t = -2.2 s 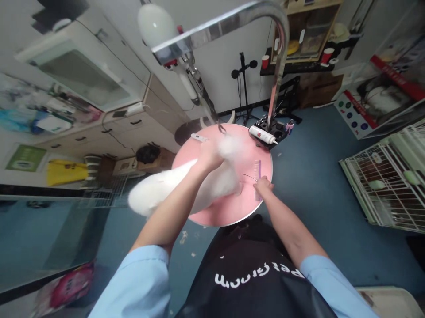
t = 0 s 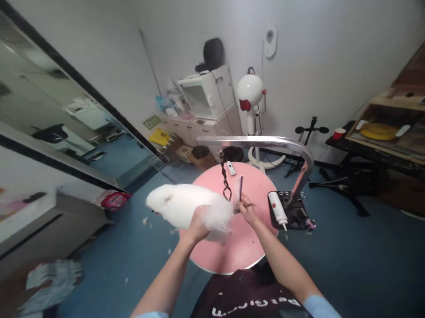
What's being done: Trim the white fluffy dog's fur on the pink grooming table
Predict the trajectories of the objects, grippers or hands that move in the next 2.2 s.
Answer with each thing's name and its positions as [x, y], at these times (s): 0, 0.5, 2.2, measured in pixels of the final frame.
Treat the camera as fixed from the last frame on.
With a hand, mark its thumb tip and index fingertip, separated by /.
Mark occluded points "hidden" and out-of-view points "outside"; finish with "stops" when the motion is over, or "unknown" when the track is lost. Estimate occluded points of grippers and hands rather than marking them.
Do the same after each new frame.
purple grooming comb: [244, 215] [243, 196] [194, 114]
curved metal scissors: [243, 223] [240, 206] [189, 115]

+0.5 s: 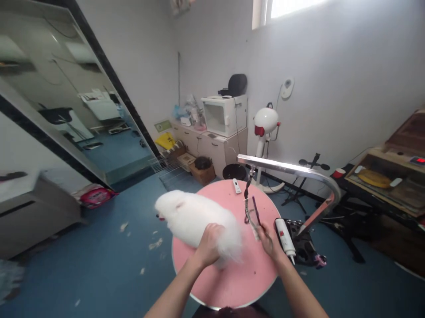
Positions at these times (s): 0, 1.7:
purple grooming comb: [257, 215] [235, 131]
curved metal scissors: [252, 224] [231, 131]
right hand: [254, 221]/[256, 228] [245, 145]/[250, 144]

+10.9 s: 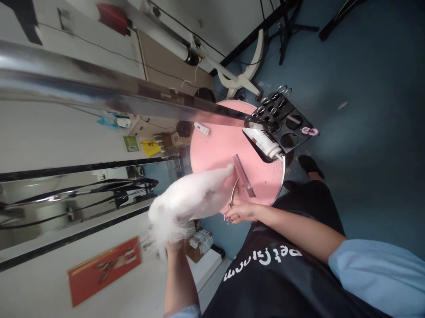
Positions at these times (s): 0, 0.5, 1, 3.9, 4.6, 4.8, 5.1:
white fluffy dog: hidden hidden [189, 197] [181, 202] stops
purple grooming comb: [244, 175] [244, 175] [244, 175] [240, 178] [232, 175] stops
curved metal scissors: [232, 198] [222, 203] [223, 194] [251, 178] [240, 180] stops
right hand: [225, 216]/[225, 211] [218, 211]/[217, 210] [223, 205]/[219, 203] [251, 187]/[255, 192] [239, 192]/[242, 185] [240, 192]/[243, 184] [242, 191]/[244, 183]

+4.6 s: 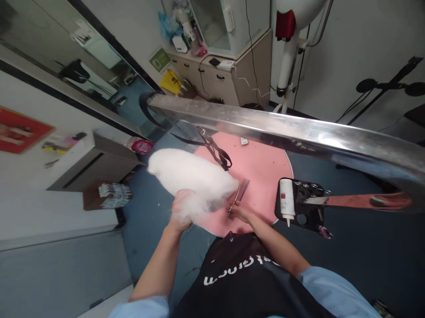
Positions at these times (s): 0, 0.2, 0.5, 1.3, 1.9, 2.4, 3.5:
white fluffy dog: [191, 177] [192, 177] [193, 177] [180, 182] [180, 185] [191, 182] [194, 181]
purple grooming comb: [240, 195] [240, 195] [240, 195] [246, 205] [249, 215] stops
curved metal scissors: [234, 201] [235, 200] [235, 201] [248, 214] [247, 214] [227, 207] [230, 192]
left hand: [197, 206]/[196, 198] [197, 206]/[196, 199] [197, 206]/[197, 198] [203, 184]/[206, 176] [195, 174]/[198, 169] [177, 183]/[178, 177] [173, 190]/[171, 187]
right hand: [228, 209]/[231, 204] [228, 209]/[232, 204] [228, 209]/[232, 204] [251, 216]/[252, 215] [247, 221]/[249, 221] [220, 220]/[222, 214] [232, 204]/[229, 198]

